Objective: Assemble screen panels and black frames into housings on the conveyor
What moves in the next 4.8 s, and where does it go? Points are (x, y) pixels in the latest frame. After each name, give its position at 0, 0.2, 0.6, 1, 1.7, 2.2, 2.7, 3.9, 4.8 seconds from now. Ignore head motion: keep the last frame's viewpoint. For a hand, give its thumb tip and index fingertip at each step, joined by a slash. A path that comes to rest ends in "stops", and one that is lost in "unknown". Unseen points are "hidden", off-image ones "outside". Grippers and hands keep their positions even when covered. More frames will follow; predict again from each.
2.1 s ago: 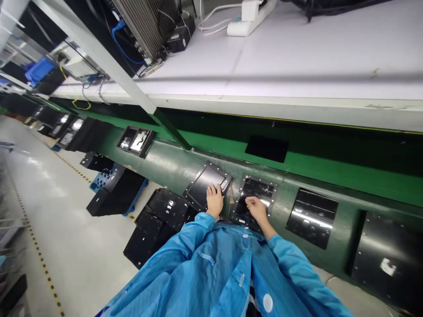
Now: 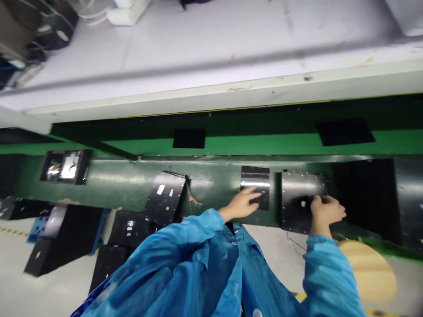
black cover plate with labels: (165, 195) (169, 191) (169, 188) (140, 187) (140, 184) (157, 191) stops
black slotted frame: hidden hidden hidden (154, 179) (155, 191) (210, 185) (214, 189) (208, 190) (208, 190)
glossy black screen sheet: (189, 138) (189, 138) (189, 138) (189, 138) (189, 138) (189, 138) (146, 128) (194, 183) (205, 189)
left hand: (256, 202)/(259, 193) (165, 187)/(157, 184) (183, 204)/(177, 189) (144, 195)/(150, 193) (129, 192)/(136, 193) (156, 155)/(150, 153) (158, 135)/(156, 138) (178, 178)/(183, 176) (205, 185)/(205, 184)
right hand: (316, 194)/(322, 196) (232, 185)/(232, 187) (178, 190)/(180, 190) (141, 191)/(154, 185) (144, 189)/(151, 184) (216, 165)/(215, 172) (221, 178)/(225, 180) (213, 195)/(214, 191) (218, 205)/(221, 206)

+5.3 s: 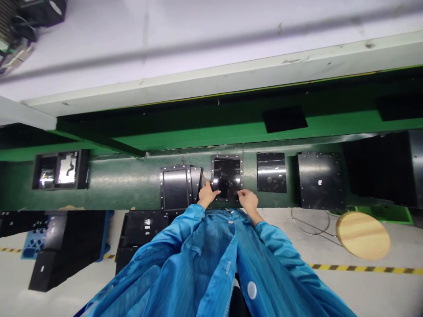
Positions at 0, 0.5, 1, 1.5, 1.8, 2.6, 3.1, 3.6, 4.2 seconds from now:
black cover plate with labels: (175, 188) (175, 188) (175, 188) (175, 188) (175, 188) (175, 186) (173, 188) (229, 181) (227, 183)
left hand: (219, 191)/(211, 185) (219, 195)/(212, 189) (217, 197)/(213, 195) (218, 196)/(214, 192) (218, 164)/(214, 159) (191, 177)/(174, 175) (179, 201)/(179, 197) (216, 178)/(216, 177) (219, 182)/(212, 179)
right hand: (238, 192)/(239, 193) (239, 197)/(244, 194) (239, 198)/(245, 198) (239, 195)/(244, 193) (236, 163)/(238, 158) (234, 165)/(235, 164) (178, 193)/(185, 186) (238, 174)/(240, 178) (241, 178)/(242, 183)

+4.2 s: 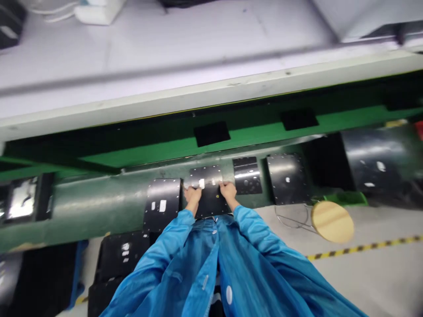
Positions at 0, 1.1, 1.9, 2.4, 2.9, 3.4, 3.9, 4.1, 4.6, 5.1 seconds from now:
black cover plate with labels: (209, 189) (294, 177) stops
black cover plate with labels: (162, 204) hidden (152, 196) (148, 200) (158, 201) (150, 195) stops
black slotted frame: hidden hidden (153, 193) (148, 195) (201, 182) (210, 187) (207, 191) stops
glossy black screen sheet: (212, 134) (212, 134) (212, 134) (212, 134) (212, 134) (171, 129) (182, 130) (182, 142) (204, 182) (203, 188)
right hand: (222, 183)/(223, 187) (198, 196)/(200, 196) (156, 195)/(158, 187) (137, 201)/(146, 191) (207, 168)/(204, 165) (219, 177)/(223, 177) (211, 188)/(212, 188) (207, 176)/(205, 181) (210, 179)/(213, 179) (207, 184)/(211, 183)

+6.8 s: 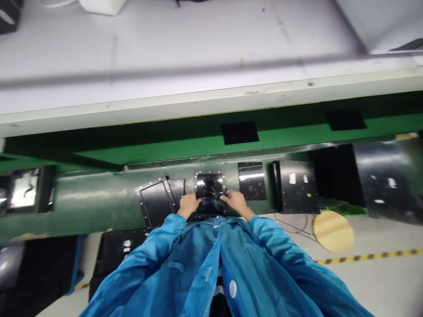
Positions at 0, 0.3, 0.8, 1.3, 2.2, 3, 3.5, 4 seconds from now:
black cover plate with labels: (157, 203) (157, 203) (157, 203) (157, 200) (204, 193) (232, 189) (298, 187) (295, 185)
left hand: (200, 198)/(195, 194) (200, 177)/(197, 176) (201, 176)/(199, 175) (155, 213)/(144, 215) (191, 193)/(188, 191) unknown
right hand: (221, 196)/(226, 194) (218, 177)/(219, 172) (218, 173)/(220, 170) (190, 202)/(189, 203) (217, 192)/(215, 194) (246, 183)/(250, 188) (310, 176)/(306, 178) (180, 195)/(184, 199)

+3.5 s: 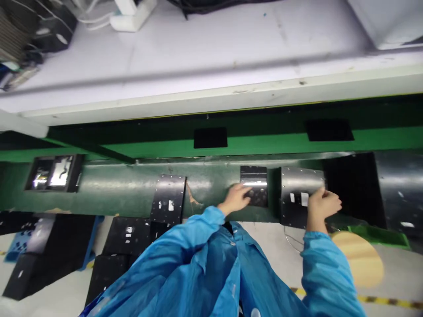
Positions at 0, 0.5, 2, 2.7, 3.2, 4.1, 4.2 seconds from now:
black cover plate with labels: (168, 200) (170, 193) (132, 197) (136, 201) stops
black slotted frame: hidden hidden (191, 184) (201, 190) stops
glossy black screen sheet: (210, 137) (210, 137) (210, 137) (180, 135) (180, 178) (199, 187) (199, 187)
left hand: (246, 198)/(249, 188) (179, 200)/(165, 193) (143, 176)/(142, 173) (177, 142)/(176, 141) (180, 193)/(180, 193) (190, 203)/(187, 205) (190, 203)/(187, 206)
right hand: (317, 185)/(313, 187) (179, 192)/(182, 196) (198, 168)/(200, 171) (199, 178)/(200, 180) (187, 178)/(189, 179) (203, 185)/(207, 183) (206, 185)/(211, 182)

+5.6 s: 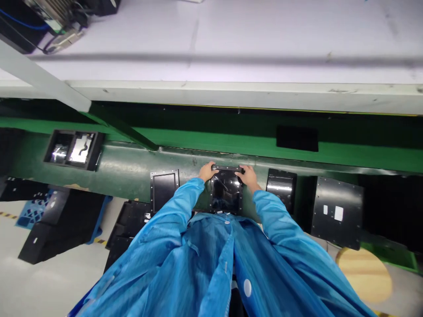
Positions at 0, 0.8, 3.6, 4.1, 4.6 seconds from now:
left hand: (217, 171)/(215, 164) (185, 177)/(174, 174) (203, 203)/(204, 199) (124, 259)/(118, 260) unknown

